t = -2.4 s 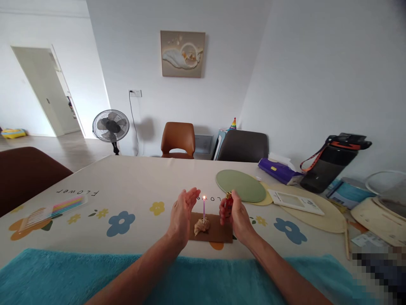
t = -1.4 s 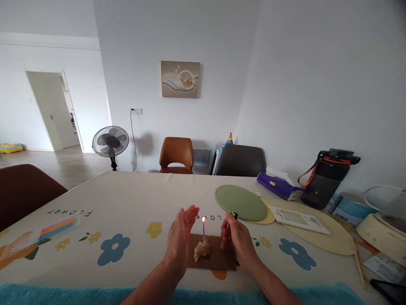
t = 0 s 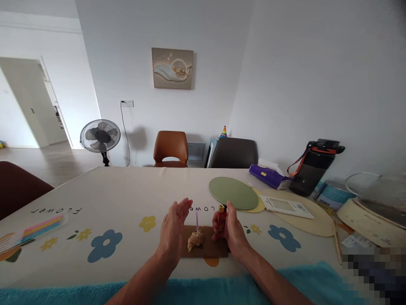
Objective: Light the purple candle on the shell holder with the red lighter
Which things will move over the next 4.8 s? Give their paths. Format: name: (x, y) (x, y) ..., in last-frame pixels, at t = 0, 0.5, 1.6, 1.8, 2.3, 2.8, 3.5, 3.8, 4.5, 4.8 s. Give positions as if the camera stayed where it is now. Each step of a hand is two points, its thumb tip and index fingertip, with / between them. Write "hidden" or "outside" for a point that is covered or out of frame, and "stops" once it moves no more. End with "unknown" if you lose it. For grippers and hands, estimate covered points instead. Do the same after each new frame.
red lighter: (221, 218) (221, 220) (212, 221) (210, 219) (207, 218) (206, 217) (204, 217) (204, 217) (221, 212) (223, 215)
right hand: (227, 202)/(216, 220) (224, 201)/(216, 221) (212, 205)/(212, 229) (211, 202)/(211, 227) (207, 203)/(210, 227) (207, 203)/(211, 227) (206, 204)/(211, 225) (206, 205)/(210, 224) (227, 195)/(218, 211) (226, 199)/(221, 211)

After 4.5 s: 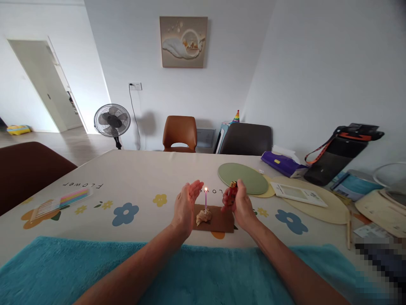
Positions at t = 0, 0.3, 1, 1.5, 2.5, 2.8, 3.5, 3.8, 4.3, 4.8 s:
red lighter: (231, 194) (232, 198) (234, 197) (236, 196) (239, 195) (235, 197) (223, 200) (217, 198) stops
right hand: (237, 179)/(228, 193) (236, 182)/(231, 194) (236, 182)/(232, 194) (239, 182)/(235, 195) (246, 181)/(234, 194) (241, 182)/(230, 196) (225, 183)/(222, 202) (218, 184)/(222, 204) stops

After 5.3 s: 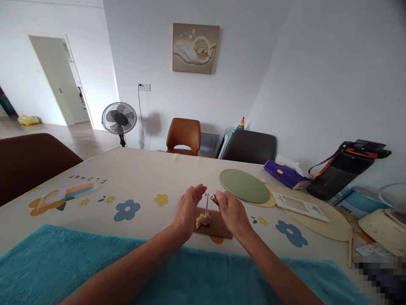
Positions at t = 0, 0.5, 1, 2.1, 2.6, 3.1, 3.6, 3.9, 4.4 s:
red lighter: (216, 200) (224, 202) (240, 201) (240, 203) (241, 201) (242, 202) (244, 200) (243, 204) (243, 201)
left hand: (193, 187)/(204, 185) (193, 186)/(203, 185) (193, 188)/(204, 186) (201, 173)/(216, 172) (197, 172)/(210, 170) (193, 172)/(207, 170) (191, 171)/(205, 169) (190, 169)/(204, 167) (196, 188)/(200, 185)
right hand: (217, 191)/(221, 205) (226, 187)/(227, 206) (250, 188)/(239, 199) (246, 190)/(238, 202) (246, 191)/(238, 202) (246, 191)/(238, 202) (249, 190)/(241, 201) stops

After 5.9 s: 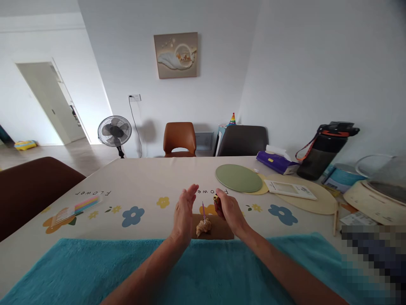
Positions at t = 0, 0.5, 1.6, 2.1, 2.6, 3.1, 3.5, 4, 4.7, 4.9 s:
red lighter: (218, 203) (215, 205) (210, 203) (211, 203) (227, 198) (231, 198) (231, 197) (232, 195) (211, 203) (211, 203)
right hand: (217, 188)/(219, 207) (215, 192)/(219, 211) (213, 195)/(217, 209) (213, 193)/(218, 207) (229, 182)/(224, 198) (234, 184)/(229, 198) (233, 184)/(228, 198) (234, 181)/(228, 196) (211, 190)/(220, 206) (211, 190)/(221, 205)

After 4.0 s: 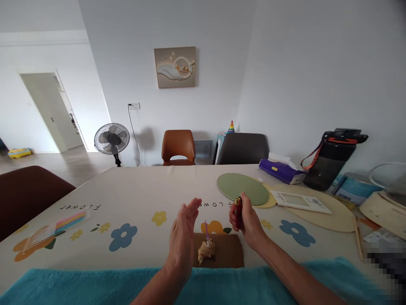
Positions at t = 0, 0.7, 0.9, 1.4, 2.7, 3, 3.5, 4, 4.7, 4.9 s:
red lighter: (239, 211) (214, 222) (214, 222) (215, 221) (213, 222) (213, 223) (232, 213) (236, 212) stops
right hand: (239, 194)/(234, 212) (214, 206)/(226, 225) (214, 206)/(226, 224) (215, 206)/(226, 226) (214, 209)/(224, 228) (213, 211)/(226, 228) (235, 195)/(230, 213) stops

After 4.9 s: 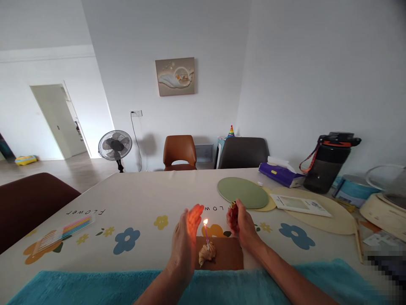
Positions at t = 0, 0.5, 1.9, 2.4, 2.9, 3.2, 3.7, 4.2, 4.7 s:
red lighter: (234, 214) (234, 214) (234, 215) (218, 221) (212, 224) (212, 225) (211, 225) (210, 225) (214, 222)
right hand: (236, 200)/(230, 214) (235, 200)/(230, 215) (235, 200)/(229, 215) (216, 202)/(224, 225) (211, 209)/(223, 227) (211, 210)/(222, 227) (211, 211)/(222, 229) (211, 212)/(222, 229) (214, 210)/(225, 227)

